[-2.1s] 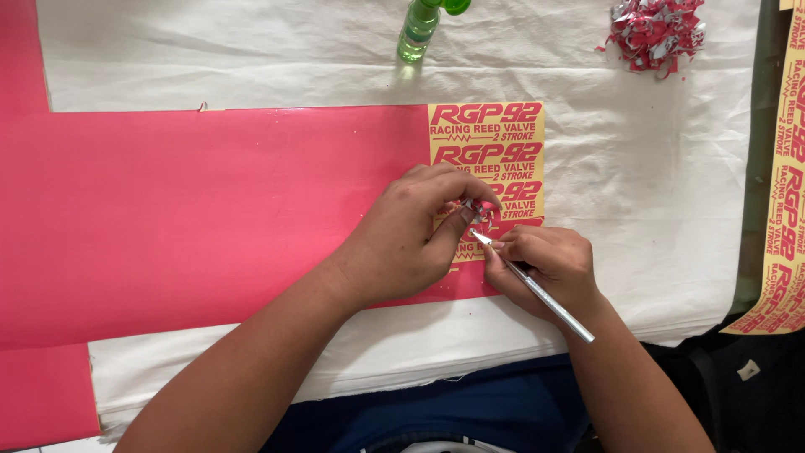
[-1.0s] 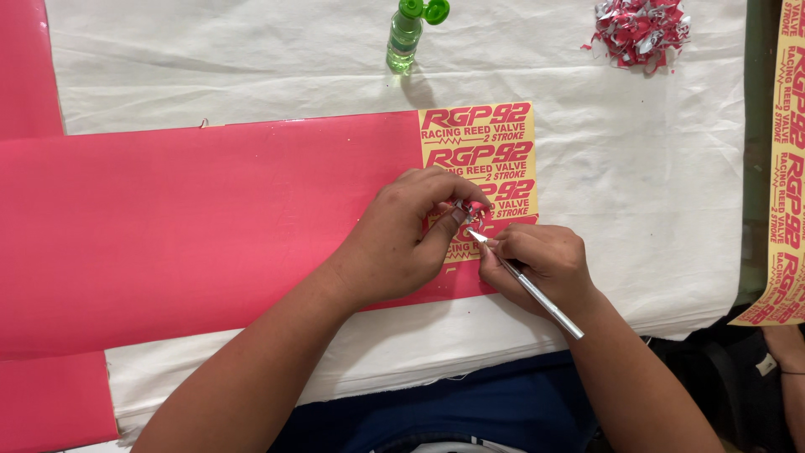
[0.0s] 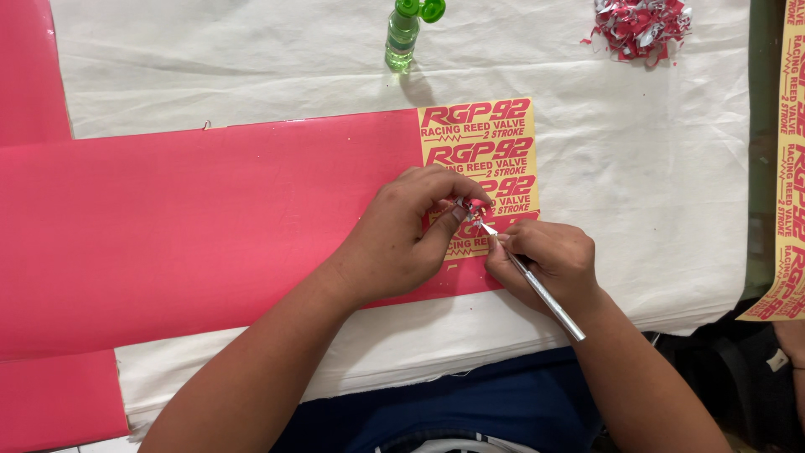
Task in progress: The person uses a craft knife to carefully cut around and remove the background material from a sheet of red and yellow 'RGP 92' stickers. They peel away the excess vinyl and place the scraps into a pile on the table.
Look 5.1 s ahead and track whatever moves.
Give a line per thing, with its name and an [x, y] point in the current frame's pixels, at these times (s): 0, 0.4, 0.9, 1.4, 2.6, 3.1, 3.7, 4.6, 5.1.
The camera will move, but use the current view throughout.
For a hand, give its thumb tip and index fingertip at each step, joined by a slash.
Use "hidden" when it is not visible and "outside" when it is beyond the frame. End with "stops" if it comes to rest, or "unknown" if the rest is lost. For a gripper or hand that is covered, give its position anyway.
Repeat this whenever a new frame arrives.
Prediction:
silver craft knife: [533, 282] [531, 288] [540, 274] [524, 271] [557, 262] [563, 259] stops
right hand: [492, 237]/[514, 259] [488, 246]/[505, 260] [487, 240]/[497, 235] [479, 232]/[499, 240] [491, 234]/[523, 237] [492, 234]/[526, 231] [493, 235]/[527, 234] stops

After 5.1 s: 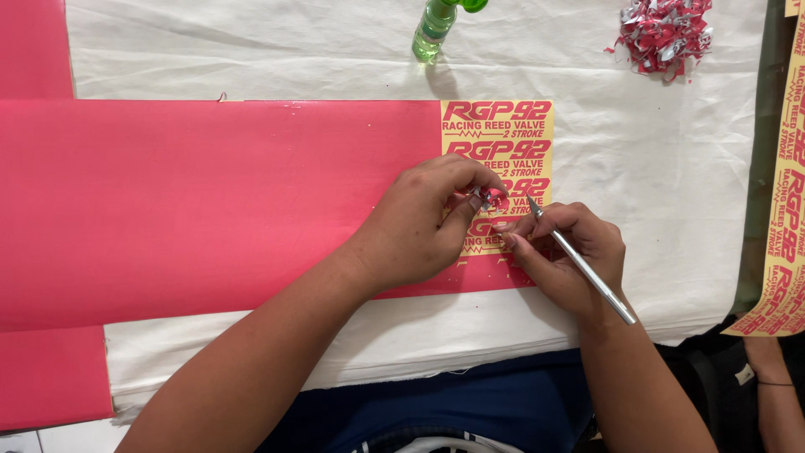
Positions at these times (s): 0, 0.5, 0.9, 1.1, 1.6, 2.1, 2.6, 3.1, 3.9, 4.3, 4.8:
silver craft knife: [580, 260] [579, 261] [579, 261] [578, 263] [578, 266] [576, 267] [574, 267] [574, 268] [624, 244] [682, 117] [681, 94]
small wad of red and silver vinyl scraps: [493, 199] [493, 200] [493, 200] [494, 199] [493, 199] [491, 199] [491, 199] [491, 199] [492, 196] [465, 225] [481, 202]
left hand: [470, 200]/[496, 197] [470, 200]/[496, 197] [471, 201]/[497, 194] [467, 203]/[497, 196] [469, 201]/[497, 196] [473, 199]/[496, 196] [464, 203]/[494, 195] [464, 203]/[493, 195] [470, 197]/[498, 194] [454, 231]/[474, 215] [471, 208]/[491, 193]
right hand: [508, 239]/[536, 237] [508, 242]/[535, 242] [507, 244]/[535, 244] [507, 245]/[534, 246] [506, 247]/[536, 251] [505, 248]/[535, 252] [503, 250]/[533, 254] [502, 251]/[534, 256] [547, 216]/[584, 219] [657, 69]/[668, 85] [638, 69]/[677, 58]

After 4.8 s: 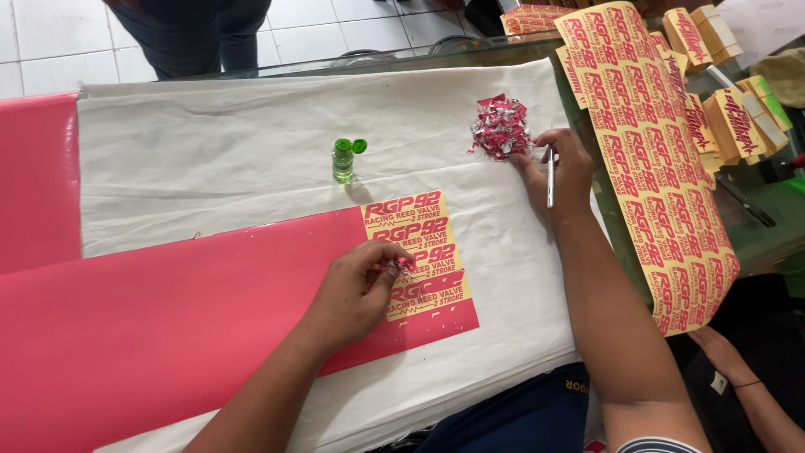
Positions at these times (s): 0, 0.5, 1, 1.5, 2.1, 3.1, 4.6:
silver craft knife: [551, 169] [568, 162] [579, 158] [590, 152] [587, 152] [617, 161] [572, 160]
small wad of red and silver vinyl scraps: [401, 266] [405, 274] [406, 262] [414, 250] stops
left hand: [394, 271]/[408, 258] [400, 275]/[412, 273] [402, 264]/[413, 260] [405, 254]/[422, 242] stops
right hand: [518, 155]/[539, 146] [522, 157]/[556, 146] [531, 149]/[564, 142] [536, 141]/[575, 132] [539, 138]/[567, 136] [575, 135]/[596, 137] [546, 139]/[566, 140]

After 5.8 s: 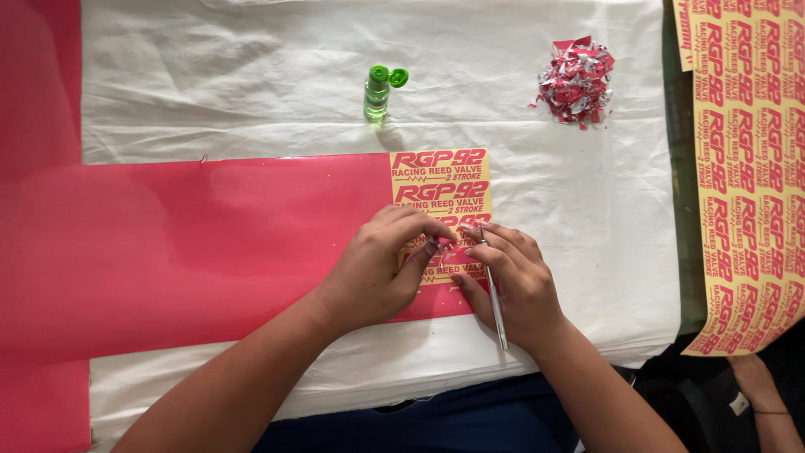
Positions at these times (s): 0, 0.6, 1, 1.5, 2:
silver craft knife: [493, 291] [478, 313] [477, 315] [476, 315] [508, 301]
right hand: [457, 271]/[468, 255] [452, 283]/[454, 282] [455, 283]/[454, 285] [454, 285]/[455, 286] [468, 278]/[489, 265]

